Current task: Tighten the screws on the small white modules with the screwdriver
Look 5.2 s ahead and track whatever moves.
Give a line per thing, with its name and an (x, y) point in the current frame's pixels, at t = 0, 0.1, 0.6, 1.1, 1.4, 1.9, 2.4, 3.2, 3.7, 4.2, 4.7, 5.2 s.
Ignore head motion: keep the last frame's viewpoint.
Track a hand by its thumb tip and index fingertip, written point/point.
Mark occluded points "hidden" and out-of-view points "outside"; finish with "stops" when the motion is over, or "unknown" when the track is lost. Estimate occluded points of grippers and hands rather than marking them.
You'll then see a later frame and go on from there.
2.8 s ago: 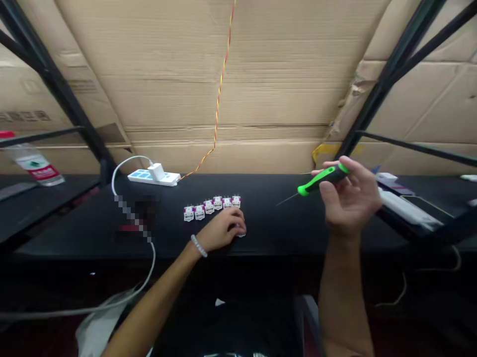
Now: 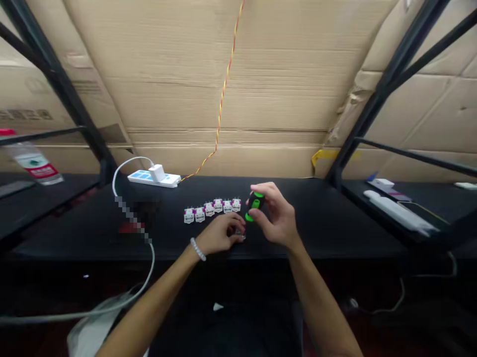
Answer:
right hand: (251, 210)/(249, 189) (253, 210)/(246, 190) (252, 207)/(248, 187) (246, 209)/(250, 187) (253, 208)/(252, 184) (251, 206)/(252, 184) (255, 205)/(253, 187) (254, 206)/(253, 184) (260, 207)/(253, 189) stops

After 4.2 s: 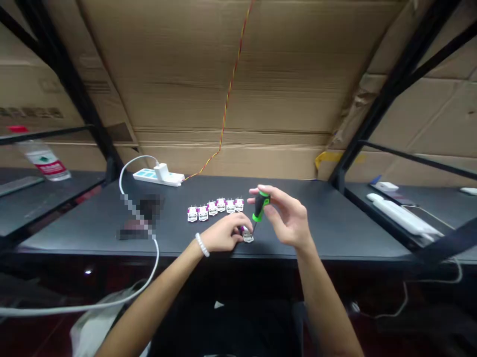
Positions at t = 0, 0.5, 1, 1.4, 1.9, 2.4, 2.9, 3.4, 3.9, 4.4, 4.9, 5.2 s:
green and black screwdriver: (258, 212) (262, 213) (261, 212) (265, 214) (262, 216) (263, 213) (263, 213) (263, 214) (262, 214) (265, 214) (270, 207) (268, 209)
left hand: (239, 239)/(252, 236) (240, 238)/(252, 236) (240, 238)/(252, 236) (240, 238)/(252, 236) (240, 239)/(252, 236) (240, 239)/(252, 237) (239, 239)/(251, 237) (240, 239)/(252, 237) (239, 238)/(252, 237) (242, 239)/(253, 238) (247, 243)/(254, 239) (249, 243)/(254, 239)
right hand: (262, 208)/(256, 188) (260, 207)/(259, 190) (262, 206)/(260, 188) (260, 205)/(263, 192) (262, 206)/(260, 191) (262, 206)/(260, 188) (263, 205)/(261, 189) (264, 208)/(260, 194) (260, 208)/(260, 192) (271, 204)/(262, 189) (279, 193)/(273, 180) (272, 196)/(272, 180)

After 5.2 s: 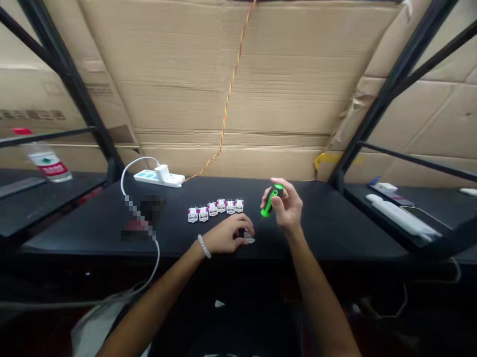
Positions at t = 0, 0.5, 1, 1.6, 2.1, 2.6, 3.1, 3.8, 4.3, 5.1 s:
green and black screwdriver: (268, 209) (288, 198) (277, 196) (275, 197) (282, 203) (277, 208) (276, 208) (264, 214) (267, 208) (268, 209)
left hand: (249, 243)/(253, 239) (248, 242)/(254, 237) (249, 242)/(255, 238) (249, 241)/(255, 238) (248, 242)/(255, 236) (249, 242)/(257, 227) (249, 242)/(256, 229) (249, 242)/(254, 235) stops
right hand: (271, 197)/(271, 181) (298, 181)/(297, 171) (281, 186)/(283, 175) (277, 188)/(279, 177) (293, 186)/(289, 178) (287, 194)/(285, 185) (286, 193)/(284, 184) (263, 202)/(267, 188) (273, 195)/(274, 184) (279, 200)/(275, 181)

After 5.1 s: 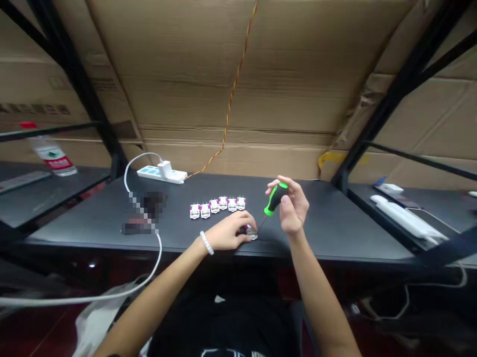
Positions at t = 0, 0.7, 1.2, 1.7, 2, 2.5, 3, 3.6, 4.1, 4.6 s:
green and black screwdriver: (271, 207) (270, 208) (268, 205) (262, 209) (267, 206) (267, 205) (267, 198) (268, 202) (271, 209) (273, 208)
right hand: (282, 198)/(279, 179) (269, 201)/(276, 182) (267, 203)/(276, 186) (266, 206)/(261, 187) (273, 206)/(268, 184) (277, 205)/(272, 184) (267, 200)/(268, 179) (276, 200)/(275, 177) (272, 201)/(273, 183) (274, 198)/(275, 182)

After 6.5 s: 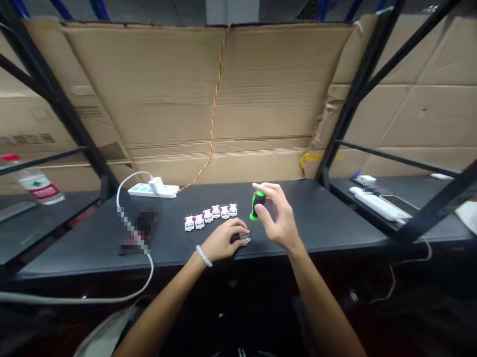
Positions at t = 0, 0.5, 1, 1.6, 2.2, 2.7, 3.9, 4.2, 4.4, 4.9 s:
right hand: (255, 205)/(251, 187) (255, 203)/(253, 187) (259, 202)/(254, 181) (259, 202)/(255, 182) (253, 204)/(251, 189) (258, 203)/(259, 189) (255, 201)/(256, 184) (256, 203)/(255, 184) (258, 201)/(257, 180) (264, 201)/(257, 179)

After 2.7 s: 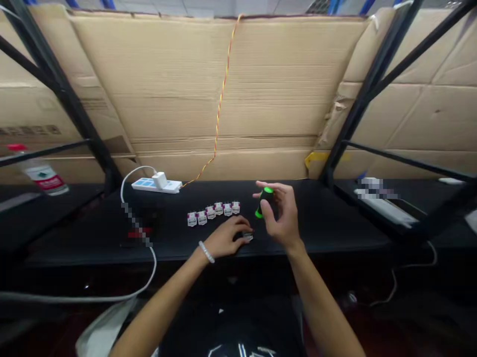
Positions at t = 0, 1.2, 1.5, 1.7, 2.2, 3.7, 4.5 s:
green and black screwdriver: (260, 210) (261, 209) (261, 209) (262, 209) (262, 209) (259, 209) (269, 205)
right hand: (262, 202)/(265, 187) (259, 199)/(262, 182) (261, 201)/(261, 182) (263, 199)/(263, 178) (269, 200)/(263, 177) (264, 201)/(262, 176) (274, 198)/(275, 174)

